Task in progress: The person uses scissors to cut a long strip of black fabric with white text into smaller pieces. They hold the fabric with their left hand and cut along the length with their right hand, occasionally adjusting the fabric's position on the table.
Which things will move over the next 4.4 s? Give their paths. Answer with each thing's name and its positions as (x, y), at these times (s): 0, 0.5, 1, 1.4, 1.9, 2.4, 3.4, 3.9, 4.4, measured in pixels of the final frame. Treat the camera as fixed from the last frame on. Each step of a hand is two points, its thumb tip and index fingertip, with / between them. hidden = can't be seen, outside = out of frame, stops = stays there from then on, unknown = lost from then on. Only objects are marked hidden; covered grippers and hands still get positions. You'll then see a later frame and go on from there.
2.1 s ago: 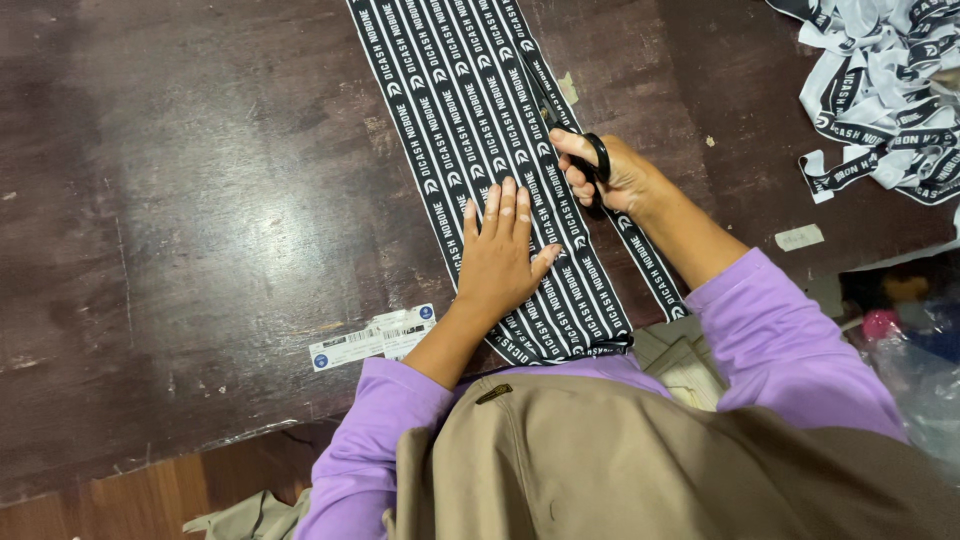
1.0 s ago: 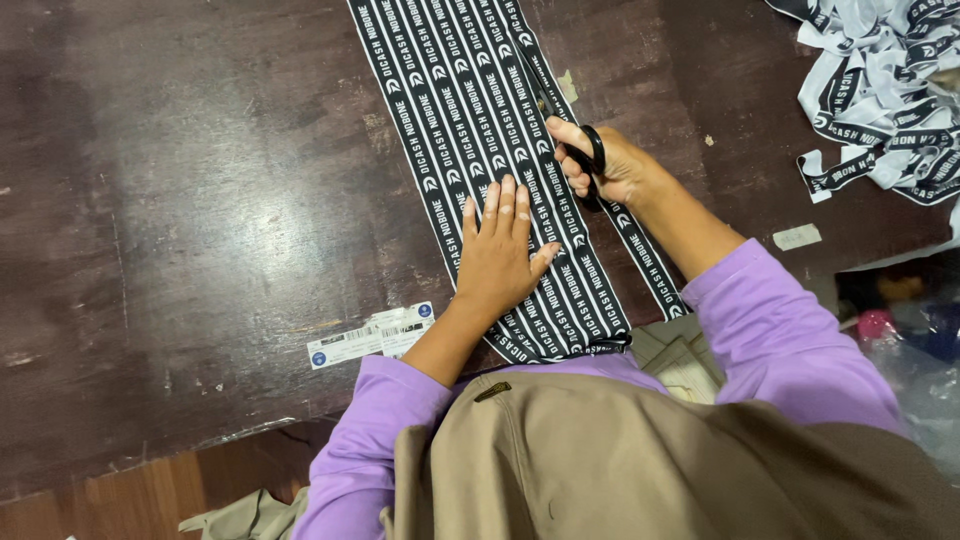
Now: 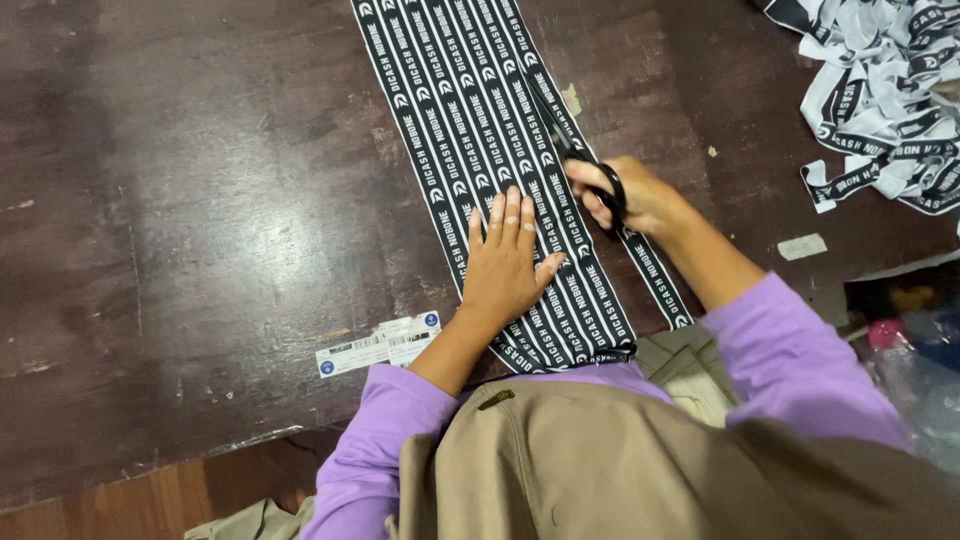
black tailor scissors: (573, 154) (650, 77) (642, 75) (651, 88) stops
long black fabric with white text: (498, 177) (497, 172) (499, 168) (497, 162) (493, 178) (494, 186) (501, 125) (506, 126) (473, 114)
left hand: (565, 254)/(528, 199) (561, 253)/(527, 197) (562, 253)/(528, 199) (565, 255)/(530, 196) (566, 266)/(534, 215) (550, 240)/(543, 230) (447, 39)/(402, 6) (449, 15)/(410, 14) outside
right hand: (567, 161)/(577, 188) (630, 118)/(661, 128) (642, 132)/(667, 114) (557, 116)/(567, 86) (505, 161)/(512, 110) (531, 241)/(525, 174) (500, 24)/outside outside outside

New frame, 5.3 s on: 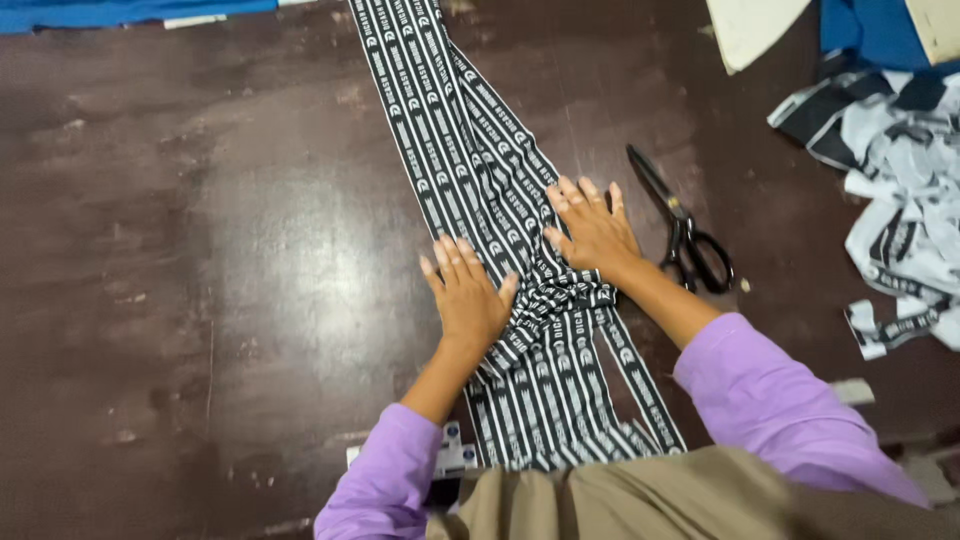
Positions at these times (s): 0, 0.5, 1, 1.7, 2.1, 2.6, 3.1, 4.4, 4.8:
black tailor scissors: (678, 218) (678, 218) (678, 218) (678, 218) (678, 218) (678, 218) (678, 218) (713, 394) (684, 477)
long black fabric with white text: (510, 247) (506, 301) (512, 306) (536, 323) (551, 332) (563, 321) (571, 281) (556, 333) (556, 339)
left hand: (516, 276)/(461, 240) (465, 243)/(446, 232) (451, 272)/(436, 263) (504, 360)/(502, 335) (588, 490)/(598, 415) (583, 216)/(569, 185) (636, 335)/(635, 287) (601, 356)/(586, 305) (614, 376)/(584, 306)
right hand: (546, 231)/(549, 188) (514, 231)/(532, 222) (525, 289)/(521, 217) (619, 302)/(625, 277) (658, 423)/(684, 384) (613, 502)/(614, 429) (675, 373)/(692, 344) (722, 444)/(718, 444) (690, 524)/outside

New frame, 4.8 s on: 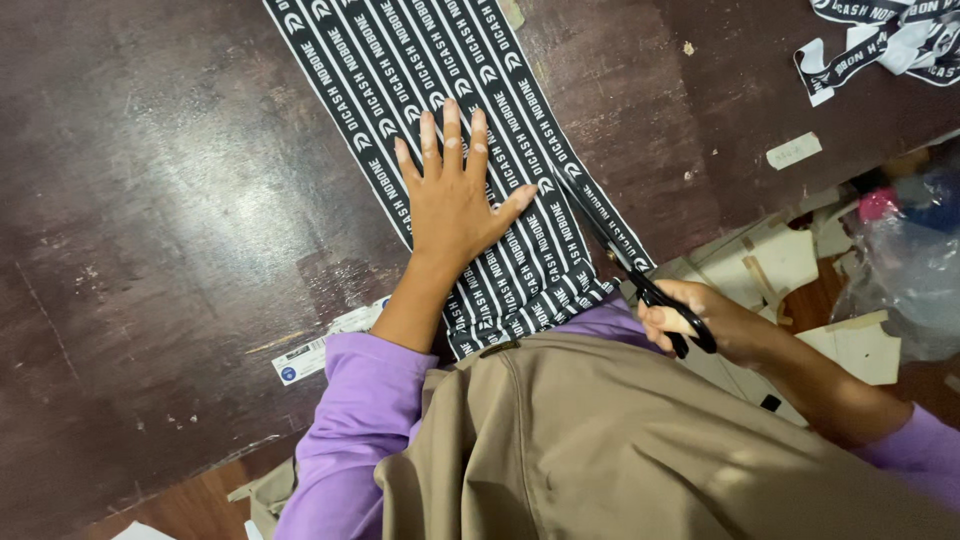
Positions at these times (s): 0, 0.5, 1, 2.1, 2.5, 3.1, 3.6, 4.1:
black tailor scissors: (630, 270) (621, 256) (615, 254) (619, 255) (611, 251) stops
left hand: (534, 187)/(478, 112) (534, 187)/(479, 111) (532, 188)/(479, 112) (472, 103)/(439, 55) stops
right hand: (643, 310)/(645, 326) (624, 287)/(636, 312) (613, 291)/(631, 305) (621, 287)/(645, 301) (620, 284)/(648, 303) (608, 282)/(637, 301) (614, 278)/(622, 295) (626, 277)/(632, 301)

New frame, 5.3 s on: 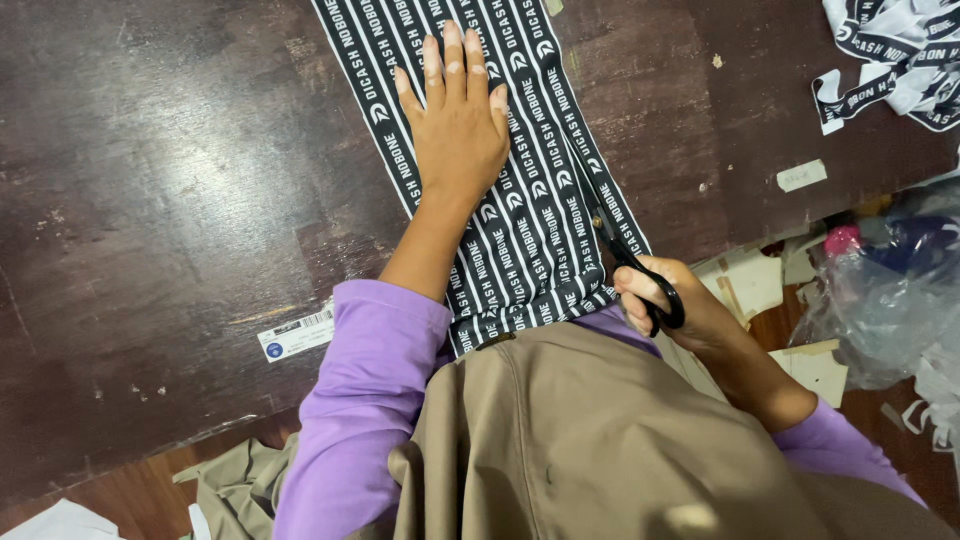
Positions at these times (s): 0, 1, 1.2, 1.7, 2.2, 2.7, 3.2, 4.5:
black tailor scissors: (614, 243) (615, 232) (613, 223) (612, 220) (612, 218) (611, 212) (607, 205) (601, 197)
right hand: (615, 272)/(624, 293) (612, 265)/(641, 284) (618, 253)/(624, 274) (613, 257)/(640, 270) (612, 251)/(636, 265) (611, 244)/(629, 261) (612, 231)/(618, 254) (604, 223)/(608, 247)

